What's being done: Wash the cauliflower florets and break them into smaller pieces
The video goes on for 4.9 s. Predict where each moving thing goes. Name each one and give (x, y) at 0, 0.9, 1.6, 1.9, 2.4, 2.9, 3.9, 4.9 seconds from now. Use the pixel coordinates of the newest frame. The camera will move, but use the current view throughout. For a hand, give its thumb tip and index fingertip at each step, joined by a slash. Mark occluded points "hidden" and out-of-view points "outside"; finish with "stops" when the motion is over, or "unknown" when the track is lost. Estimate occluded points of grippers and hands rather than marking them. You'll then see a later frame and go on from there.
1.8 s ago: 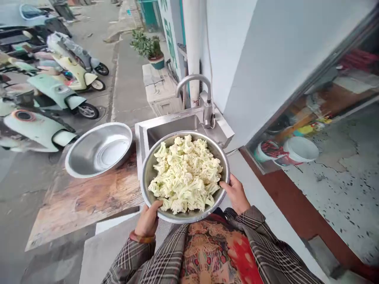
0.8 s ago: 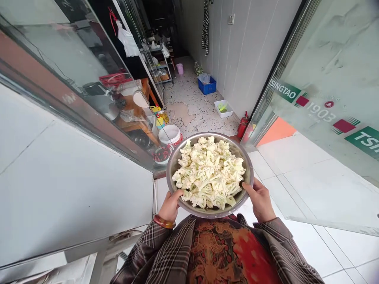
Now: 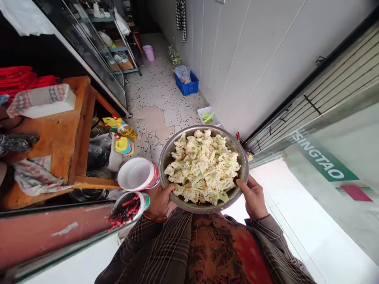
steel bowl of cauliflower florets: (204, 169) (154, 60) (144, 31) (135, 27) (135, 13) (130, 8) (129, 12) hidden
left hand: (173, 189)/(173, 180) (146, 80)/(145, 83) (139, 46)/(138, 50) (132, 40)/(130, 44) (131, 27)/(133, 31) (129, 21)/(129, 24) (129, 15)/(128, 17) unknown
right hand: (238, 180)/(237, 173) (173, 65)/(173, 69) (157, 34)/(158, 37) (147, 29)/(149, 33) (147, 21)/(150, 24) (141, 13)/(143, 17) (138, 6)/(139, 10) (129, 5)/(131, 11)

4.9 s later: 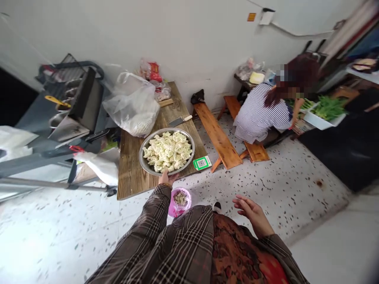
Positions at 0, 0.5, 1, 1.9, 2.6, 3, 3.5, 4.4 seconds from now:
steel bowl of cauliflower florets: hidden (167, 154) (172, 140) (167, 159) hidden hidden hidden hidden
right hand: (241, 200)/(236, 197) (231, 160)/(227, 162) (213, 148)/(211, 152) unknown

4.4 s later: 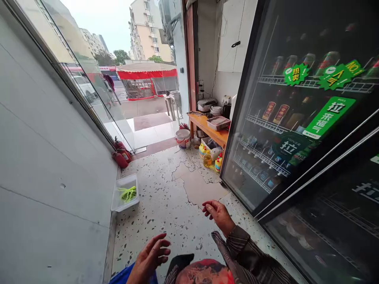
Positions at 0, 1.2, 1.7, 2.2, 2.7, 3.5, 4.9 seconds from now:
patterned towel: (219, 121) (219, 121) (219, 121) (219, 121) (218, 119) (215, 113) (204, 112)
left hand: (163, 237)/(167, 235) (167, 127)/(169, 133) (174, 117)/(175, 121) (198, 118)/(200, 119) (205, 122)/(207, 123) (206, 116)/(207, 117) (161, 116)/(162, 121)
right hand: (206, 204)/(203, 206) (185, 127)/(184, 131) (199, 126)/(200, 130) (216, 131)/(219, 132) (219, 129)/(220, 130) (218, 124)/(218, 126) (184, 120)/(185, 122)

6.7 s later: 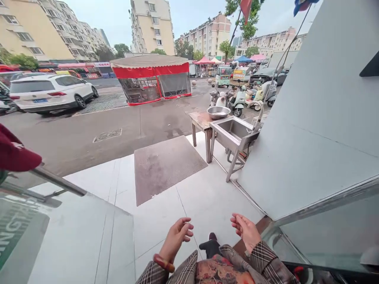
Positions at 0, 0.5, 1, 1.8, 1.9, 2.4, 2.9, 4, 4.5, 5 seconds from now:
left hand: (192, 222)/(191, 221) (182, 157)/(182, 162) (179, 131)/(180, 134) (190, 113)/(190, 119) (192, 112)/(191, 118) (198, 111)/(198, 116) (197, 108)/(198, 112) (203, 108)/(204, 107) (202, 109)/(201, 104) (201, 107)/(202, 105)
right hand: (234, 215)/(233, 215) (208, 151)/(208, 154) (200, 132)/(200, 134) unknown

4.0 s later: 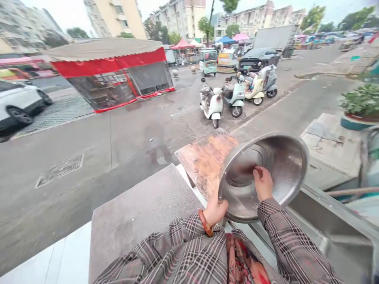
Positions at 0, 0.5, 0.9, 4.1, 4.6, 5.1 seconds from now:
empty steel basin: (264, 177) (266, 170) (246, 160) hidden hidden hidden
left hand: (227, 201)/(227, 187) (225, 204)/(216, 178) (219, 190)/(216, 175) unknown
right hand: (252, 170)/(252, 167) (236, 202)/(234, 203) (302, 210)/(295, 198) unknown

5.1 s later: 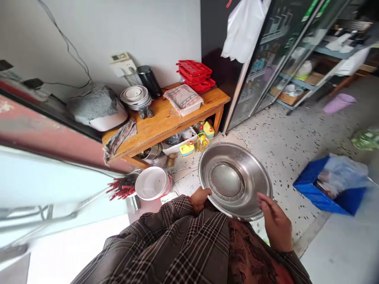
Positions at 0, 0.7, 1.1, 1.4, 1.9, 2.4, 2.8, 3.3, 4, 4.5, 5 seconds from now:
empty steel basin: (235, 181) (247, 187) (248, 215) (239, 221) (260, 190) (308, 155) (302, 120) (325, 98) (365, 74) outside outside
left hand: (215, 194)/(215, 190) (244, 216)/(244, 213) (249, 252)/(246, 247) (251, 261)/(243, 246) (267, 220)/(268, 219) (305, 175)/(305, 170) (299, 133)/(300, 131) (316, 105)/(316, 104) unknown
right hand: (262, 204)/(259, 196) (268, 200)/(258, 198) (274, 238)/(261, 233) (278, 247)/(266, 243) (325, 201)/(317, 191) (368, 173)/(358, 167) (354, 130)/(345, 127) (369, 107)/(358, 108) outside outside outside

